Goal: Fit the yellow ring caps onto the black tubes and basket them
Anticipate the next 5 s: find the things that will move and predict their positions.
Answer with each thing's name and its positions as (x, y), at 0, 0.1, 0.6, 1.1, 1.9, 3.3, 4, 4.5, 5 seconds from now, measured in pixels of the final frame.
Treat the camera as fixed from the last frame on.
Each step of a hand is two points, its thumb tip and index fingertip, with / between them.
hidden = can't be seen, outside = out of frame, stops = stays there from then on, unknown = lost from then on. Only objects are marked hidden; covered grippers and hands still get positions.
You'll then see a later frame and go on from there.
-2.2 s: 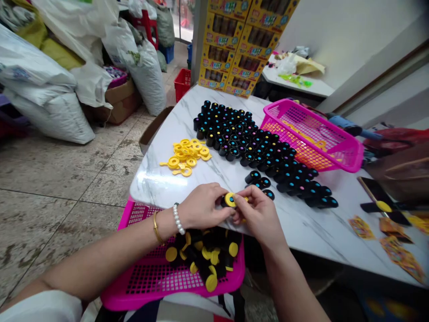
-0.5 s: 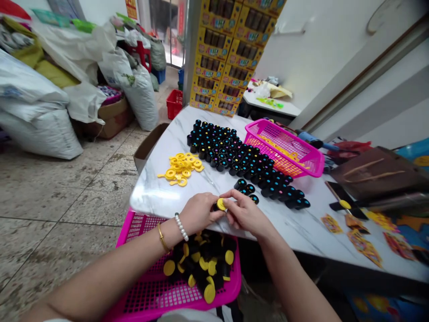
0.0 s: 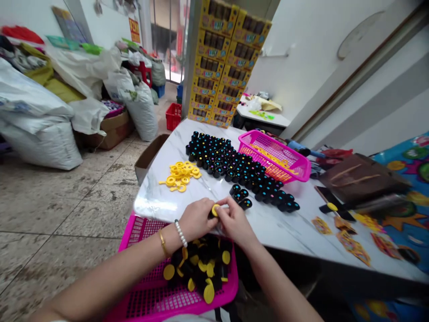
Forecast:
black tube: (212, 214) (206, 230) hidden hidden hidden hidden hidden hidden hidden
yellow ring cap: (216, 210) (211, 225) hidden hidden hidden hidden hidden hidden hidden
black tube: (237, 198) (237, 198) (237, 198) (238, 196) (215, 209) (212, 212) (212, 212) (214, 213) (214, 215)
yellow ring cap: hidden hidden (236, 230) (228, 223) (230, 218) (218, 208) stops
left hand: (217, 218)/(215, 214) (211, 234)/(210, 228) (231, 214)/(227, 203) (243, 201)/(234, 191) (218, 216)/(219, 207) (218, 218)/(216, 212) (223, 216)/(220, 206) (218, 218)/(222, 215) (218, 221)/(220, 216)
right hand: (215, 207)/(216, 208) (213, 223)/(213, 221) (225, 254)/(219, 243) (229, 233)/(228, 221) (229, 212)/(233, 214) (219, 201)/(221, 206) (224, 202)/(221, 205) (221, 203)/(217, 202) (218, 207)/(214, 204)

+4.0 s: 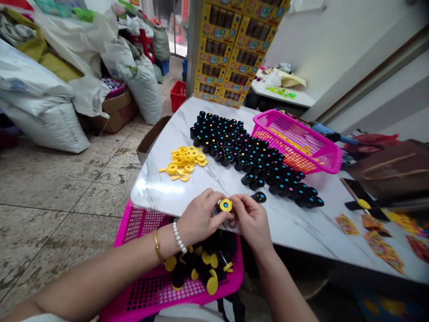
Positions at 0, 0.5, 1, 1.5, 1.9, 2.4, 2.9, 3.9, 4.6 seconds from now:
black tube: (259, 198) (259, 198) (259, 198) (259, 198) (259, 198) (259, 197) (231, 214) (232, 213) (230, 217)
yellow ring cap: hidden hidden hidden (175, 174) (239, 208) (281, 212) (241, 214) (238, 211) (237, 214)
left hand: (232, 214)/(229, 202) (226, 215)/(230, 211) (225, 218)/(228, 213) (184, 185)/(185, 182) (235, 211)/(236, 215) (264, 207)/(261, 193) (237, 221)/(240, 210) (243, 212)/(238, 217) (238, 221)/(241, 213)
right hand: (234, 198)/(230, 200) (231, 199)/(226, 196) (227, 204)/(221, 198) (212, 247)/(206, 234) (243, 212)/(240, 205) (286, 208)/(280, 203) (247, 208)/(242, 205) (239, 208)/(238, 208) (243, 209)/(243, 208)

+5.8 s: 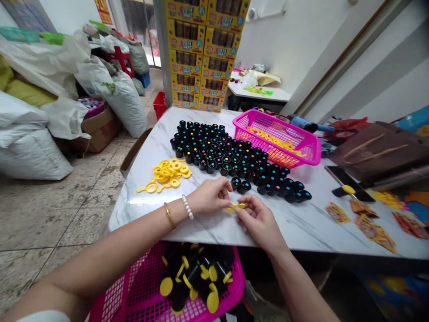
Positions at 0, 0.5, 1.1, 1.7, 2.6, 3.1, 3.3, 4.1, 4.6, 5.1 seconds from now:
black tube: (235, 183) (234, 183) (205, 211) (212, 211) (211, 219) hidden hidden hidden hidden hidden
yellow ring cap: (231, 207) (231, 209) (214, 210) (217, 209) (216, 216) hidden hidden hidden hidden hidden
black tube: (244, 187) (244, 187) (244, 187) (244, 187) (244, 187) (244, 187) (244, 187) (241, 197) (230, 211) (233, 212)
yellow ring cap: hidden hidden hidden hidden hidden (177, 187) (213, 194) (259, 205) (237, 211) (238, 212)
left hand: (231, 209)/(232, 196) (237, 190)/(235, 179) (215, 217)/(219, 211) (216, 206)/(217, 213) (213, 224)/(211, 211) (183, 195)/(181, 197) (212, 200)/(213, 201) (245, 205)/(246, 195) (238, 219)/(238, 214) (240, 207)/(240, 217)
right hand: (234, 206)/(238, 204) (234, 205)/(235, 206) (215, 202)/(220, 207) (215, 201)/(220, 206) (214, 210)/(213, 205) (208, 242)/(206, 237) (221, 205)/(221, 198) (265, 205)/(261, 200) (239, 206)/(240, 207) (238, 207)/(243, 210)

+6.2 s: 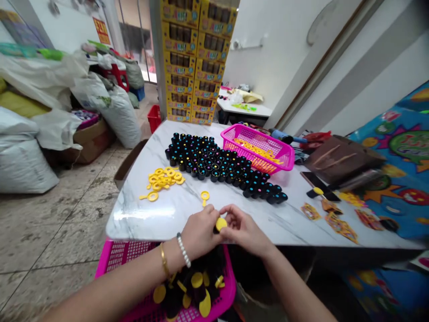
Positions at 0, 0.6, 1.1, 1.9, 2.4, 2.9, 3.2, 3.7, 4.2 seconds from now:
bunch of black tubes: (271, 193) (271, 193) (271, 192) (259, 193) (257, 196) (232, 200) (218, 198) stops
left hand: (224, 234)/(219, 225) (210, 211)/(211, 205) (242, 203)/(240, 191) (251, 206)/(246, 189) (253, 212)/(251, 183) (226, 215)/(229, 185) (213, 213)/(214, 184) (211, 215)/(210, 184) (197, 195)/(198, 184)
right hand: (220, 230)/(220, 217) (292, 197)/(291, 197) (269, 199)/(272, 182) (259, 201)/(263, 184) (256, 203)/(256, 184) (232, 207)/(232, 187) (220, 206)/(221, 185) (228, 203)/(228, 185) (255, 212)/(251, 198)

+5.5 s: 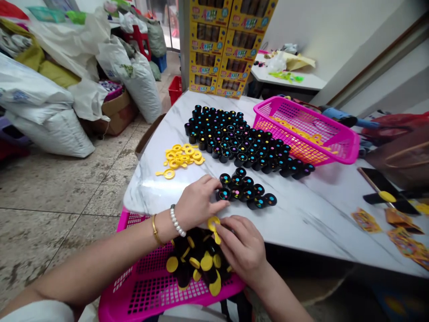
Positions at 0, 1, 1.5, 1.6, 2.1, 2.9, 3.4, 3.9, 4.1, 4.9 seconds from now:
yellow ring cap: (214, 224) (220, 220) (220, 216) (219, 219) (218, 226) (213, 252) hidden hidden hidden hidden
black tube: (223, 194) (207, 221) (205, 219) (206, 222) (205, 231) (203, 256) hidden hidden hidden hidden
black tube: (225, 181) (225, 181) (225, 181) (225, 181) (225, 181) (225, 181) (225, 181) (224, 180) (211, 193) (204, 211)
yellow ring cap: (169, 174) (169, 174) (169, 174) (169, 174) (169, 174) (169, 174) (202, 210) (228, 230) (231, 230) (209, 208)
left hand: (226, 203)/(221, 192) (215, 228)/(216, 218) (215, 213)/(215, 220) (214, 218)/(215, 215) (214, 232)/(218, 223) (202, 247)/(205, 224) (205, 208)/(204, 212) (227, 190)/(228, 172) (217, 201)/(218, 190) (209, 217)/(211, 213)
right hand: (223, 235)/(215, 228) (218, 208)/(220, 213) (216, 210)/(217, 213) (216, 210)/(216, 212) (218, 222)/(222, 223) (211, 243)/(210, 242) (224, 231)/(221, 221) (234, 229)/(224, 225) (235, 232)/(227, 222) (211, 205)/(216, 208)

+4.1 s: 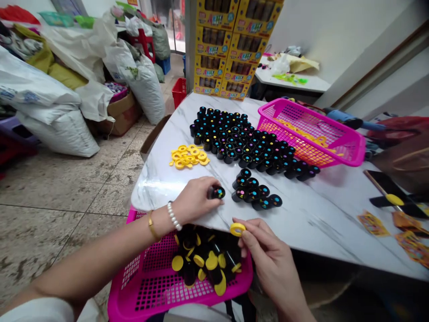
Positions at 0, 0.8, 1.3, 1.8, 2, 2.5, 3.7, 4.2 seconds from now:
black tube: (217, 192) (208, 211) (212, 213) (206, 221) (208, 220) (208, 251) hidden hidden
yellow ring cap: (237, 229) (209, 207) (212, 211) (209, 221) (209, 218) (204, 245) hidden hidden
yellow ring cap: hidden hidden hidden hidden hidden hidden (210, 195) (247, 231)
left hand: (223, 201)/(224, 190) (216, 216)/(217, 213) (216, 211)/(220, 201) (221, 232)/(218, 221) (221, 229)/(216, 221) (191, 201)/(194, 186) (213, 190)/(210, 187) (247, 203)/(239, 188)
right hand: (241, 231)/(233, 221) (217, 204)/(222, 208) (218, 206)/(222, 209) (219, 217)/(222, 210) (213, 211)/(219, 210) (205, 250)/(206, 244) (235, 228)/(235, 215) (254, 224)/(252, 225)

